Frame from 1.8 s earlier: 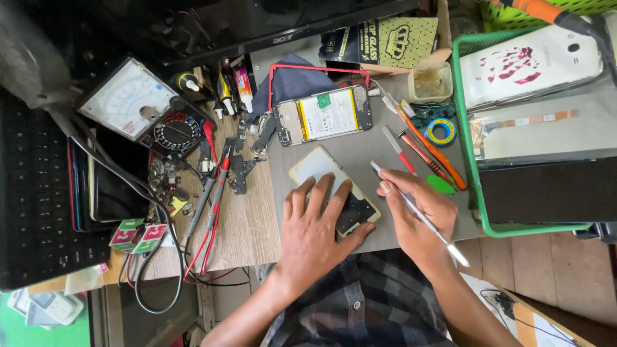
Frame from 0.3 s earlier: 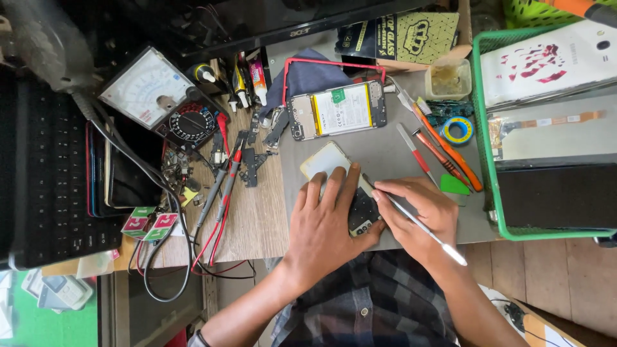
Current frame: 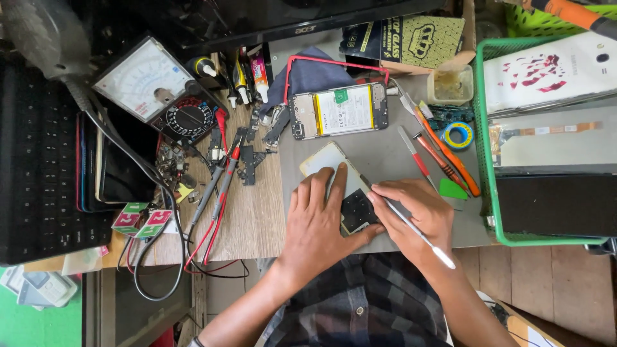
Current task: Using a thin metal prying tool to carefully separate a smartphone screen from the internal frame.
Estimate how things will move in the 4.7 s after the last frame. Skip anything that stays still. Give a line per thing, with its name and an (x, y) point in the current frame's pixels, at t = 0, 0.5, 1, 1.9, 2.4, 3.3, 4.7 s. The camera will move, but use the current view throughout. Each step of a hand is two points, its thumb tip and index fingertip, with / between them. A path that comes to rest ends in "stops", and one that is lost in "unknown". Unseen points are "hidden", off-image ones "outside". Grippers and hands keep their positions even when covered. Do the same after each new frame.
thin metal prying tool: (409, 223) (399, 223) (395, 225) (395, 219) (406, 225) (396, 225) (397, 227)
right hand: (371, 193)/(373, 190) (363, 192)/(366, 189) (361, 193)/(364, 191) (359, 186)/(362, 186) (373, 190)/(372, 187) (363, 193)/(362, 193) (363, 194)/(361, 196)

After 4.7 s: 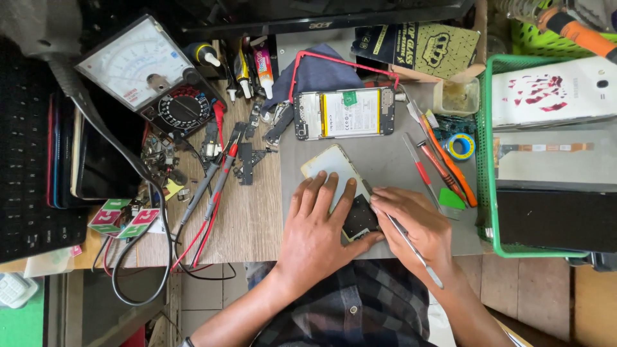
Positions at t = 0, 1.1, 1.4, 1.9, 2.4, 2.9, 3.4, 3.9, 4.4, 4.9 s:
thin metal prying tool: (405, 237) (400, 224) (423, 226) (408, 238) (403, 234) (408, 243) (405, 249) (403, 245) (405, 249) (404, 244)
phone screen panel with silver and black back: (341, 193) (342, 193) (346, 193) (344, 193) (342, 195) (346, 200) (349, 204) stops
left hand: (378, 233)/(354, 183) (378, 233)/(355, 182) (381, 234)/(362, 175) (379, 235)/(354, 178) (379, 238)/(357, 184) (383, 245)/(358, 191) (385, 249)/(363, 194) stops
right hand: (371, 202)/(369, 203) (373, 191)/(366, 192) (392, 195)/(391, 192) (374, 209)/(371, 201) (367, 208)/(366, 198) (380, 219)/(373, 206) (382, 224)/(375, 214) (380, 219)/(372, 209) (381, 226)/(374, 212) (379, 217)/(373, 206)

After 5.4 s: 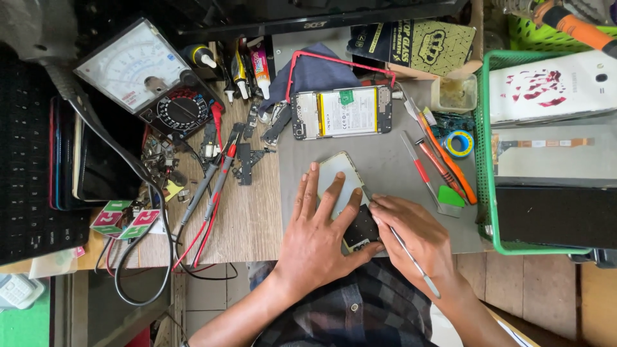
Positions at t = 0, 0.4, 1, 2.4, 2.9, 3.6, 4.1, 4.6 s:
right hand: (377, 221)/(370, 208) (374, 215)/(367, 204) (373, 215)/(367, 203) (374, 220)/(368, 208) (374, 214)/(368, 203) (375, 219)/(369, 206) (375, 208)/(369, 197) (375, 219)/(370, 206)

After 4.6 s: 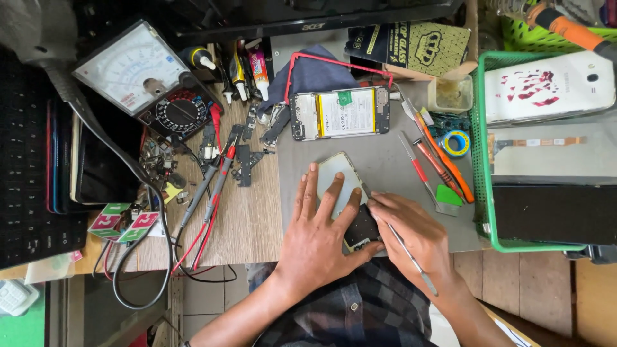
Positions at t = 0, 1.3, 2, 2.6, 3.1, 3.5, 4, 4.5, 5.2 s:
thin metal prying tool: (401, 243) (399, 235) (396, 229) (397, 229) (401, 238) (398, 232) (402, 237) (399, 232) (398, 227)
right hand: (374, 219)/(369, 205) (373, 212)/(366, 200) (371, 210)/(364, 197) (371, 205)/(365, 194) (374, 214)/(368, 202) (371, 209)/(367, 198) (373, 214)/(367, 201) (371, 210)/(365, 196) (370, 205)/(364, 193)

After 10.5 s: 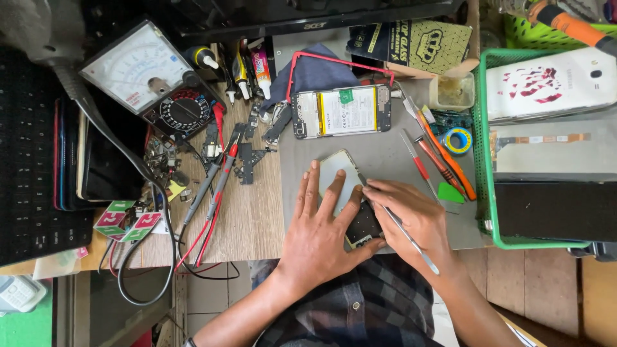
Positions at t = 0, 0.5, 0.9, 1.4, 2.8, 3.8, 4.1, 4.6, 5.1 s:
thin metal prying tool: (399, 226) (401, 230) (401, 232) (396, 219) (395, 224) (393, 227) (390, 223) (418, 225) (405, 249)
left hand: (385, 241)/(360, 190) (383, 243)/(360, 188) (384, 242)/(359, 188) (385, 242)/(360, 190) (386, 247)/(359, 190) (384, 244)/(359, 190) (382, 242)/(359, 188) (385, 238)/(362, 175) (380, 240)/(354, 180)
right hand: (371, 203)/(365, 190) (372, 208)/(366, 199) (373, 210)/(368, 198) (371, 196)/(364, 185) (370, 199)/(365, 190) (368, 200)/(362, 200) (364, 195)/(358, 194) (400, 197)/(389, 185) (369, 207)/(370, 200)

